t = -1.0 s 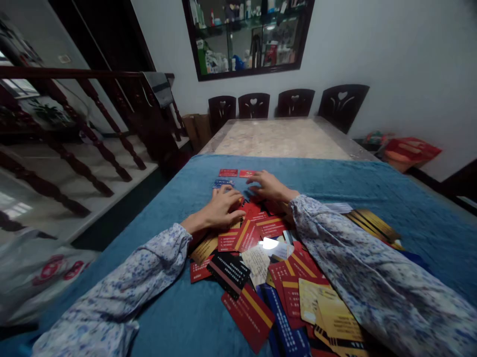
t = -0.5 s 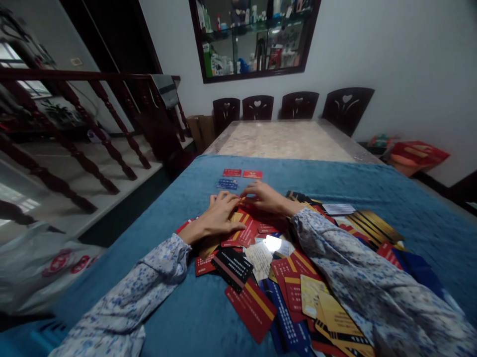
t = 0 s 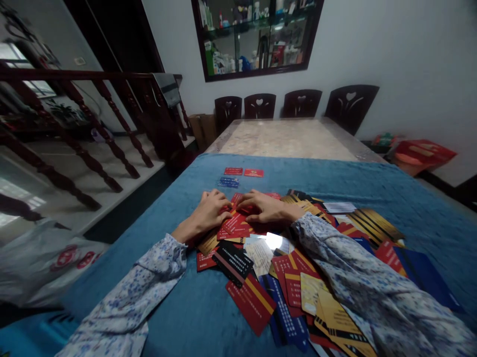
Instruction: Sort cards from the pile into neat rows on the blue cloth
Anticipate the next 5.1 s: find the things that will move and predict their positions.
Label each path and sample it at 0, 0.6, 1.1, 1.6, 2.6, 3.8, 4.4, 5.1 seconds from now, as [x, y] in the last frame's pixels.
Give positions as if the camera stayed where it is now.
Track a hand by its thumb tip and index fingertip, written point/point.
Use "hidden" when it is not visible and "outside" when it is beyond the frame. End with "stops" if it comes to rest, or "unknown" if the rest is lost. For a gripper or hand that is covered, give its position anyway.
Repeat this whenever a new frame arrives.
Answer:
red card with white text: [236, 227] [235, 222] [232, 211] [231, 204] [229, 197] [233, 201] [232, 201] [231, 192]
left hand: [231, 213]/[232, 210] [234, 227]/[227, 225] [226, 213]/[225, 221] [222, 205]/[228, 209] [220, 202]/[227, 199] [223, 205]/[228, 197] [224, 206]/[229, 194] [224, 200]/[230, 187]
right hand: [246, 221]/[235, 214] [245, 219]/[235, 217] [240, 208]/[238, 214] [240, 202]/[236, 205] [242, 198]/[236, 194] [243, 195]/[237, 194] [243, 206]/[236, 193] [240, 202]/[239, 187]

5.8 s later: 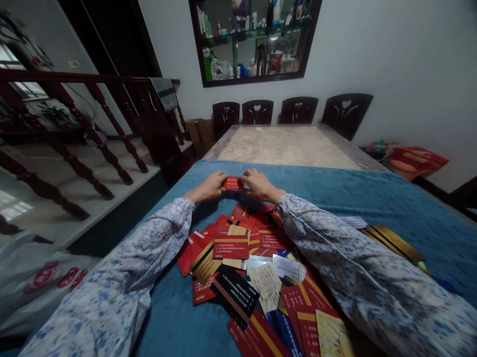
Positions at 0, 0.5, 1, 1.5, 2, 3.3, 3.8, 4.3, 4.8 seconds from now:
red card with gold stripe: [231, 247] [231, 247] [231, 247] [231, 247] [231, 247] [231, 247] [228, 248] [230, 242] [234, 233]
left hand: [221, 190]/[230, 184] [223, 184]/[228, 181] [224, 185]/[226, 184] [223, 184]/[226, 184] [224, 184]/[227, 185] [220, 217]/[226, 212] [222, 237]/[229, 235] [225, 248]/[229, 242] [228, 242]/[234, 239]
right hand: [241, 190]/[239, 186] [240, 184]/[238, 182] [241, 184]/[238, 182] [241, 184]/[239, 183] [240, 184]/[240, 182] [238, 218]/[237, 217] [237, 260]/[234, 243] [239, 250]/[233, 237] [241, 249]/[234, 233]

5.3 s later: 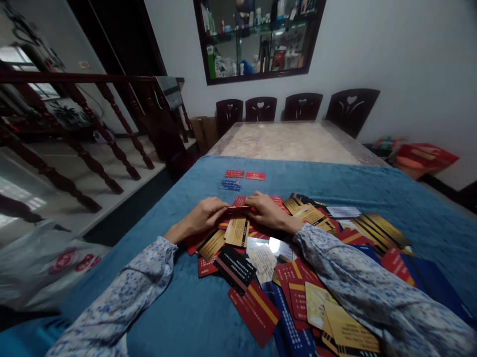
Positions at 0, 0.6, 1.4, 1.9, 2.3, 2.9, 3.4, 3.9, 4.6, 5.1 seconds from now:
red card with gold stripe: [238, 208] [240, 201] [239, 199] [237, 201] [237, 201] [236, 195] [234, 186] [233, 176] stops
left hand: [225, 210]/[231, 211] [225, 204]/[234, 203] [234, 202]/[239, 200] [226, 201]/[231, 196] [227, 206]/[233, 195] [227, 203]/[232, 188] [225, 194]/[230, 181] [223, 182]/[230, 174] [226, 177]/[231, 175] [226, 178]/[229, 177]
right hand: [246, 211]/[244, 214] [249, 203]/[248, 207] [244, 201]/[241, 200] [251, 201]/[243, 196] [250, 205]/[243, 194] [243, 204]/[241, 188] [243, 195]/[241, 184] [241, 182]/[241, 177] [240, 179]/[242, 175] [240, 178]/[241, 176]

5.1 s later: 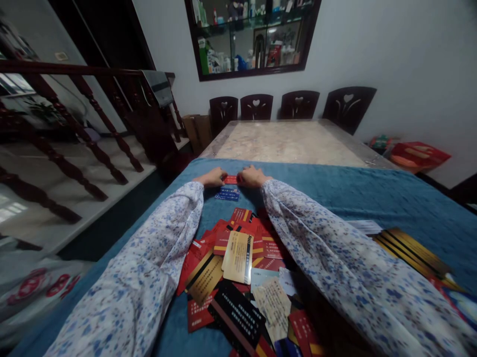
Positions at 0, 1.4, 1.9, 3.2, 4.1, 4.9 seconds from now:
gold card with black stripe: [238, 256] [238, 256] [238, 256] [239, 246] [243, 246] [241, 227]
left hand: [222, 185]/[225, 183] [225, 197]/[231, 191] [224, 216]/[230, 208] [244, 259]/[239, 241] [235, 251]/[235, 255] [220, 231]/[236, 220]
right hand: [237, 184]/[238, 181] [243, 191]/[239, 189] [239, 231]/[236, 234] [247, 251]/[244, 237] [249, 250]/[249, 242] [251, 225]/[240, 217]

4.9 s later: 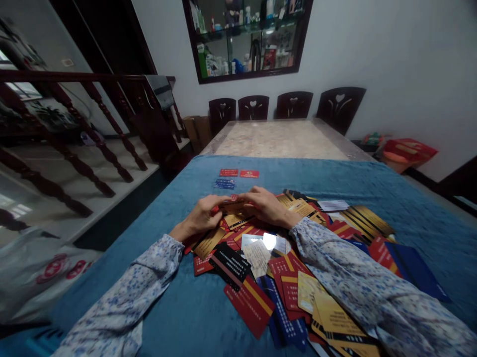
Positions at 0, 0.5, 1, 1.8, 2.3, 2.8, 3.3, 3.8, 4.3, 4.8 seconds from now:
gold card with black stripe: [234, 205] [236, 206] [236, 204] [239, 193] [245, 182] [249, 180] [251, 180] stops
left hand: [218, 211]/[231, 201] [220, 214]/[232, 200] [222, 212]/[233, 198] [229, 202]/[234, 189] [237, 192]/[242, 181] [240, 190]/[243, 183] [238, 190]/[241, 187] [238, 190]/[240, 189] [242, 190]/[249, 190] [263, 198]/[270, 198]
right hand: [244, 206]/[234, 200] [246, 210]/[234, 199] [242, 213]/[235, 198] [245, 202]/[243, 189] [252, 192]/[252, 181] [255, 190]/[255, 183] [254, 192]/[257, 188] [254, 192]/[257, 188] [267, 186]/[262, 184] [276, 188]/[269, 187]

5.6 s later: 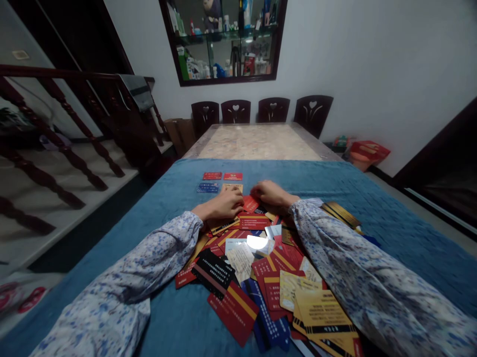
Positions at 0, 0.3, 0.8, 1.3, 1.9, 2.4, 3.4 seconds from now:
bright red card: [250, 203] [248, 204] [247, 205] [247, 201] [242, 195] [237, 196] [229, 195]
left hand: [243, 208]/[242, 211] [240, 204]/[243, 203] [244, 205]/[244, 199] [243, 200]/[244, 195] [237, 189]/[238, 190] [227, 193]/[232, 181] [220, 200]/[227, 187]
right hand: [257, 194]/[251, 196] [253, 196]/[246, 196] [249, 197]/[242, 197] [252, 194]/[249, 195] [247, 198]/[249, 195] [245, 194]/[238, 191] [239, 205]/[233, 187]

